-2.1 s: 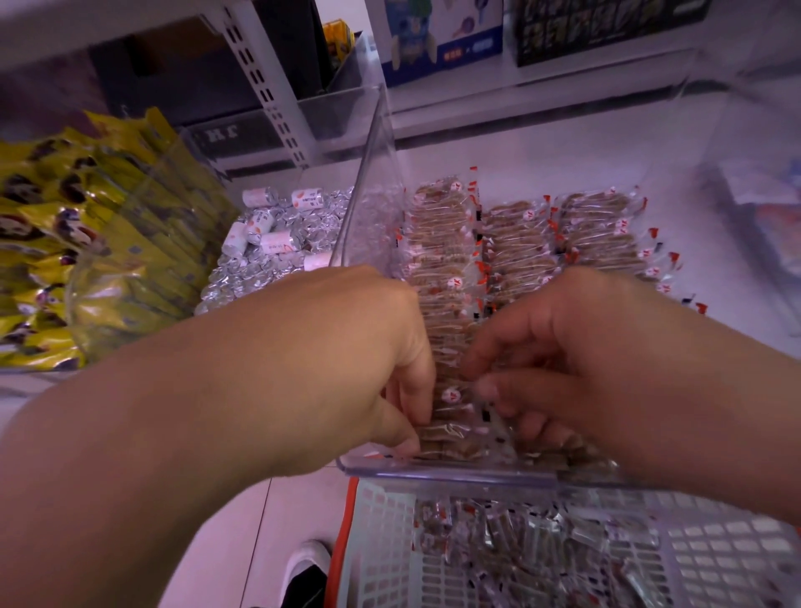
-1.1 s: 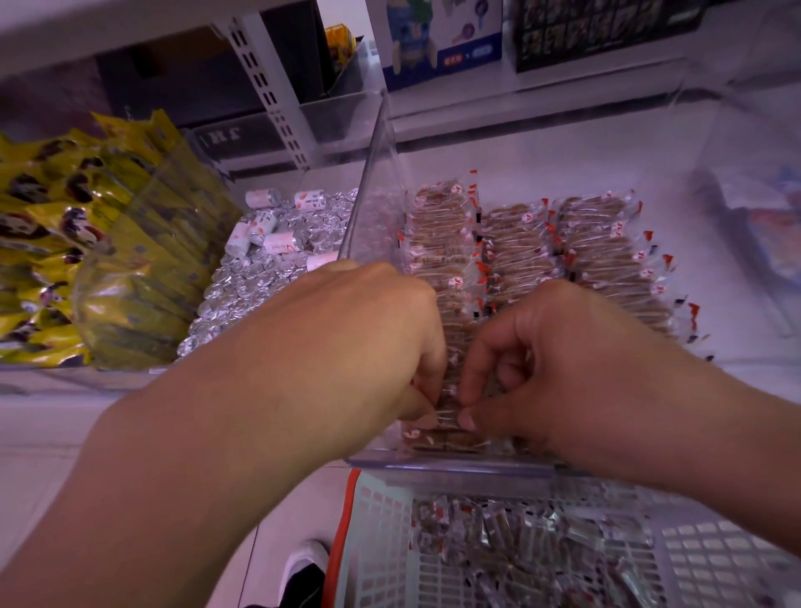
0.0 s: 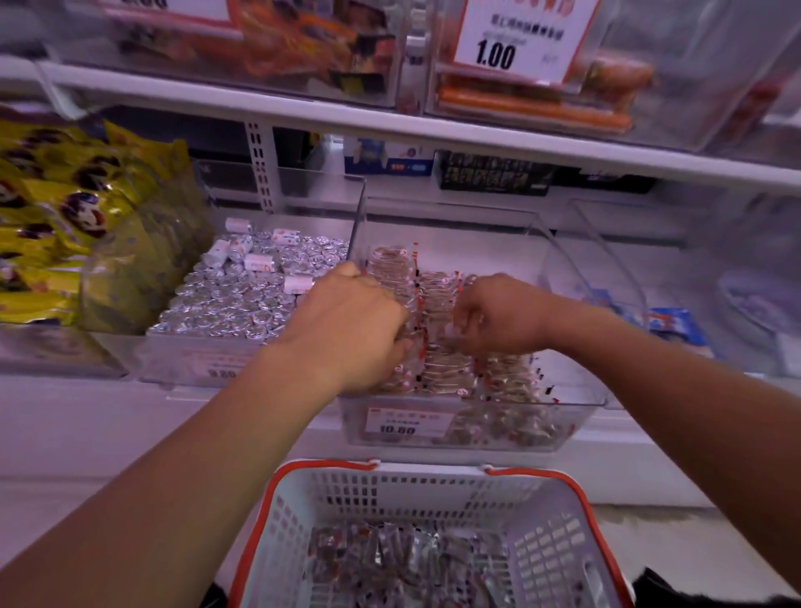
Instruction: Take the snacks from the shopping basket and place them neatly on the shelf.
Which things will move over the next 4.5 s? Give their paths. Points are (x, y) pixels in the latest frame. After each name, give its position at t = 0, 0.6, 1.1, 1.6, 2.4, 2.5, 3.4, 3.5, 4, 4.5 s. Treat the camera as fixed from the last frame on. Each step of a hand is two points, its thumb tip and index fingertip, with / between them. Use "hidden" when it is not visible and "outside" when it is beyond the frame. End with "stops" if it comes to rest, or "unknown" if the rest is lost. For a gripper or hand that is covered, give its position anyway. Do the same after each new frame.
bunch of clear-wrapped brown snacks: hidden hidden hidden hidden (418, 576) (421, 577) (502, 517) (530, 485) (530, 423) (505, 427)
left hand: (418, 338)/(390, 322) (415, 330)/(402, 320) (441, 382)/(402, 411) outside/(347, 574) (351, 530)/(328, 539) (345, 542)/(316, 535) (488, 496)/(532, 500) (520, 461)/(552, 457) (520, 398)/(538, 376) (508, 407)/(521, 389)
right hand: (460, 345)/(470, 336) (461, 250)/(458, 248) (490, 303)/(489, 313) outside/(473, 573) (411, 570)/(414, 548) (420, 552)/(412, 554) (532, 502)/(500, 476) (563, 473)/(530, 430) (560, 405)/(548, 378) (539, 427)/(549, 422)

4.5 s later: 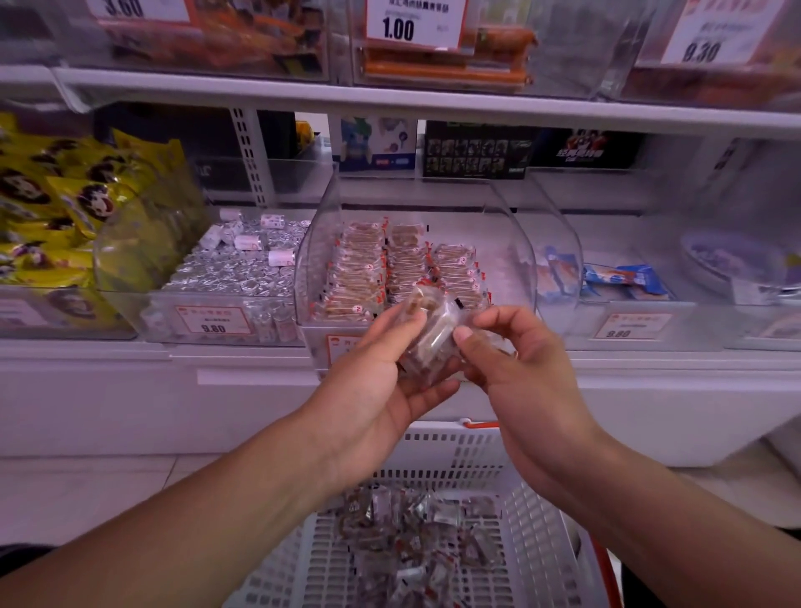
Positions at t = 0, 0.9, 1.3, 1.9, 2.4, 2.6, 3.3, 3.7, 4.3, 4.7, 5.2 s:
bunch of clear-wrapped brown snacks: (432, 333) (409, 232) (406, 238) stops
bunch of clear-wrapped brown snacks: hidden hidden hidden hidden hidden hidden hidden hidden (423, 499) (416, 407) (441, 340)
left hand: (430, 313)/(444, 302) (372, 220)/(373, 233) (363, 300)/(338, 303) (369, 294)/(346, 307) (367, 335)/(330, 346) (390, 478)/(371, 475) (388, 550)/(363, 562) (392, 570)/(375, 570) (394, 493)/(408, 509) (412, 392)/(457, 423) (438, 400)/(451, 384)
right hand: (461, 333)/(467, 326) (410, 252)/(419, 229) (409, 247)/(413, 228) (424, 239)/(429, 227) (417, 198)/(418, 193) (448, 395)/(453, 421) (456, 550)/(464, 527) (457, 576)/(459, 549) (435, 490)/(427, 492) (450, 441)/(431, 388) (441, 397)/(415, 322)

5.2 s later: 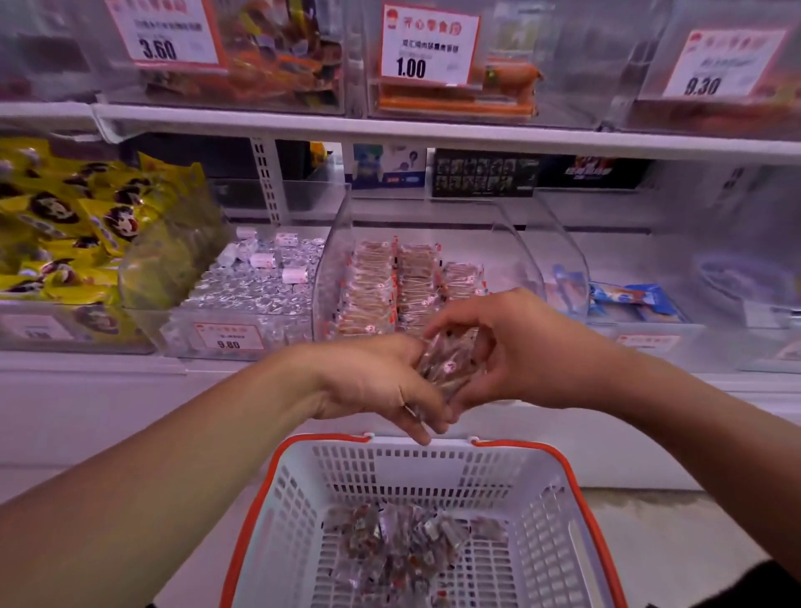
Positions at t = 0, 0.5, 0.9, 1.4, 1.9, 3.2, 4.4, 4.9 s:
bunch of clear-wrapped brown snacks: (449, 361) (440, 317) (419, 267) stops
bunch of clear-wrapped brown snacks: hidden hidden hidden hidden hidden (408, 598) (434, 353) (430, 346)
left hand: (446, 421)/(459, 405) (433, 348)/(427, 297) (358, 303)/(371, 284) (366, 308)/(379, 286) (376, 339)/(365, 353) (380, 582)/(371, 573) (403, 341)/(419, 329) (392, 333)/(427, 320)
right hand: (449, 419)/(424, 344) (440, 353)/(429, 318) (423, 284)/(433, 273) (415, 282)/(422, 247) (418, 235)/(415, 216) outside/(422, 606) (478, 335)/(465, 319) (451, 333)/(433, 302)

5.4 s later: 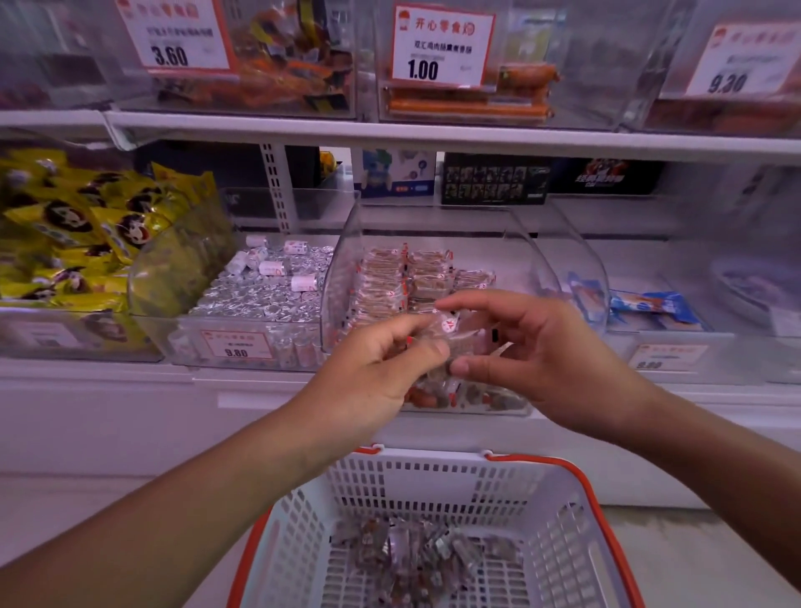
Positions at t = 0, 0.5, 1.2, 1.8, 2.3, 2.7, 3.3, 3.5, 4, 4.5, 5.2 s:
bunch of clear-wrapped brown snacks: (451, 341) (433, 330) (426, 295) (420, 296) (428, 300) stops
left hand: (445, 340)/(472, 328) (418, 316)/(420, 292) (374, 327)/(368, 336) (377, 323)/(371, 338) (385, 405)/(359, 420) outside outside outside outside outside outside
right hand: (450, 374)/(435, 311) (436, 343)/(444, 284) (431, 308)/(425, 279) (418, 310)/(427, 262) (462, 290)/(451, 303) outside outside outside outside outside outside

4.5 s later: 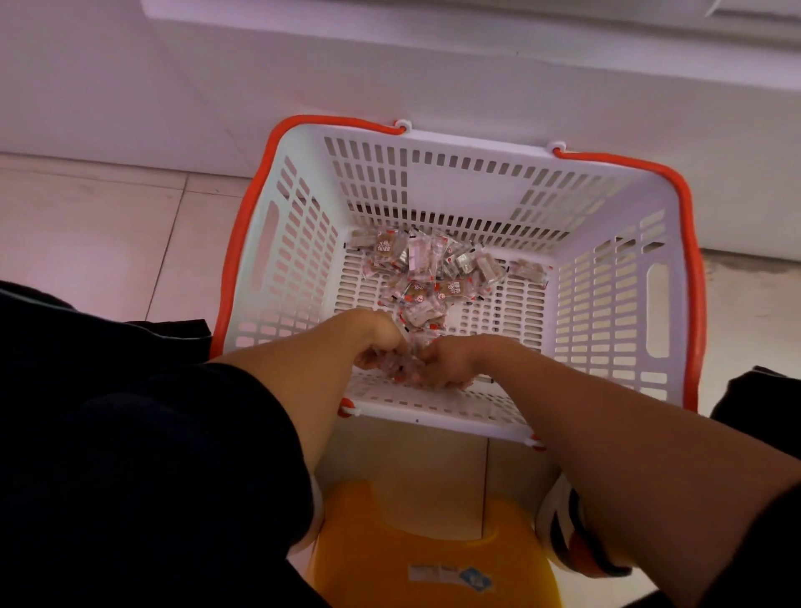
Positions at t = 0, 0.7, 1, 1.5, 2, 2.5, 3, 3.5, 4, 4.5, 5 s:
bunch of clear-wrapped brown snacks: (405, 361) (419, 311) (458, 169) (452, 126) (397, 221) (400, 192) outside outside outside outside outside
left hand: (402, 349)/(398, 357) (407, 303)/(409, 307) (446, 143)/(446, 190) (497, 117)/(495, 134) (418, 201)/(429, 199) (424, 187)/(442, 172) (603, 7)/outside unknown
right hand: (415, 381)/(423, 376) (440, 325)/(440, 322) (514, 183)/(511, 161) (487, 152)/(510, 96) (450, 325)/(464, 284) (456, 268)/(442, 251) unknown

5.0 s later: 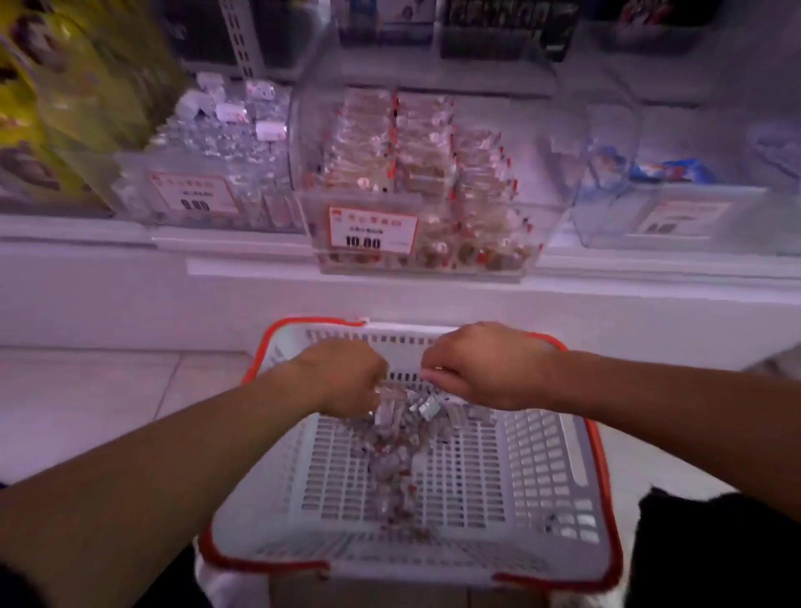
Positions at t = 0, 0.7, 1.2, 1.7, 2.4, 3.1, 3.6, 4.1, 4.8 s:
bunch of clear-wrapped brown snacks: hidden hidden (397, 404) (419, 332) (438, 216) (432, 190) (434, 155) (437, 119) (424, 163)
left hand: (384, 388)/(376, 383) (372, 393)/(338, 387) (363, 396)/(360, 397) (404, 381)/(402, 354) (454, 247)/(444, 214) (390, 148)/(428, 162) (424, 107)/(435, 135) (398, 49)/(404, 83) (383, 76)/(389, 84)
right hand: (425, 371)/(435, 373) (429, 425)/(454, 408) (441, 406)/(447, 411) (441, 302)/(447, 330) (477, 171)/(461, 175) (465, 157)/(456, 166) (468, 130)/(478, 65) (411, 149)/(415, 72) (420, 181)/(423, 147)

